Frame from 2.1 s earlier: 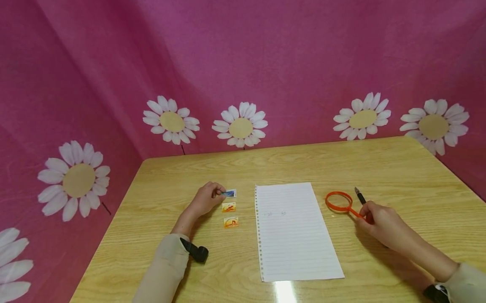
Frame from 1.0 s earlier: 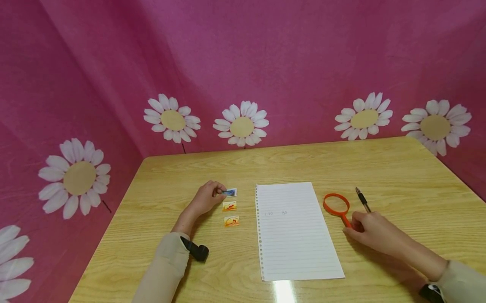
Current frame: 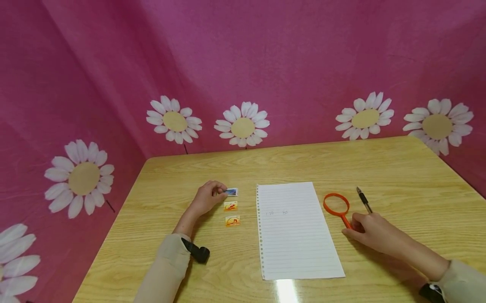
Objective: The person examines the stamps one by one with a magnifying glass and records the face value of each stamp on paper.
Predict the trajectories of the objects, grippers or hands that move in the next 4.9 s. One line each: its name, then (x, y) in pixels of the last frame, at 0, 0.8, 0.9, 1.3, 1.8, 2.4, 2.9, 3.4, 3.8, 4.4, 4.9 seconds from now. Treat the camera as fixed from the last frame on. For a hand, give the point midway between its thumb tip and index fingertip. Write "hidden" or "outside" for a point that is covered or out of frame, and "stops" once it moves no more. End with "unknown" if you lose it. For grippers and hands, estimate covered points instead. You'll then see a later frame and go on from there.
black and clear pen: (371, 210) (371, 210) (371, 210) (371, 210) (371, 210) (371, 210) (371, 210) (371, 210) (382, 219) (383, 213) (379, 216)
left hand: (230, 190) (235, 194) (236, 196) (239, 202) (247, 211) (256, 226) (265, 243) (268, 253) stops
right hand: (347, 228) (348, 217) (348, 214) (349, 208) (352, 200) (357, 194) (357, 195) (357, 195) (358, 194) stops

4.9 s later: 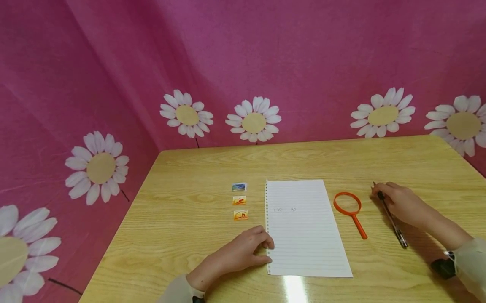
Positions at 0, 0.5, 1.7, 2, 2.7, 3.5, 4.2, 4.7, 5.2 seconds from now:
black and clear pen: (390, 217) (389, 218) (427, 174) (421, 180) (381, 186) (336, 187) (323, 187) stops
right hand: (375, 194) (375, 197) (388, 177) (382, 183) (357, 193) (323, 199) stops

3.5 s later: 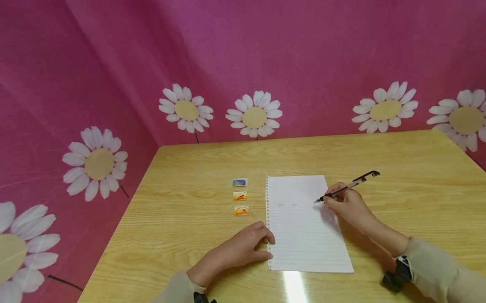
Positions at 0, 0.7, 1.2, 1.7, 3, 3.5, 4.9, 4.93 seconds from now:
black and clear pen: (347, 187) (339, 187) (337, 187) (338, 188) (341, 188) stops

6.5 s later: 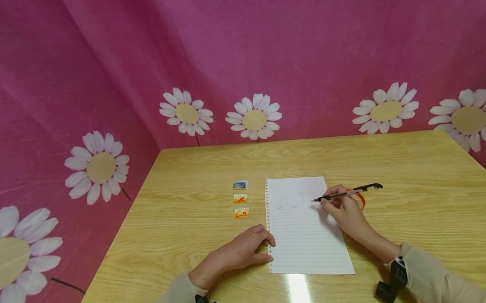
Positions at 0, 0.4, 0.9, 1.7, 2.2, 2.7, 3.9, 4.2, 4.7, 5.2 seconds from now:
black and clear pen: (347, 193) (348, 193) (354, 193) (379, 192) (403, 191) (421, 192) (432, 196) (410, 206) (394, 201) (397, 211)
right hand: (323, 197) (323, 197) (327, 196) (347, 192) (367, 190) (382, 189) (393, 190) (394, 187) (398, 185) (388, 188)

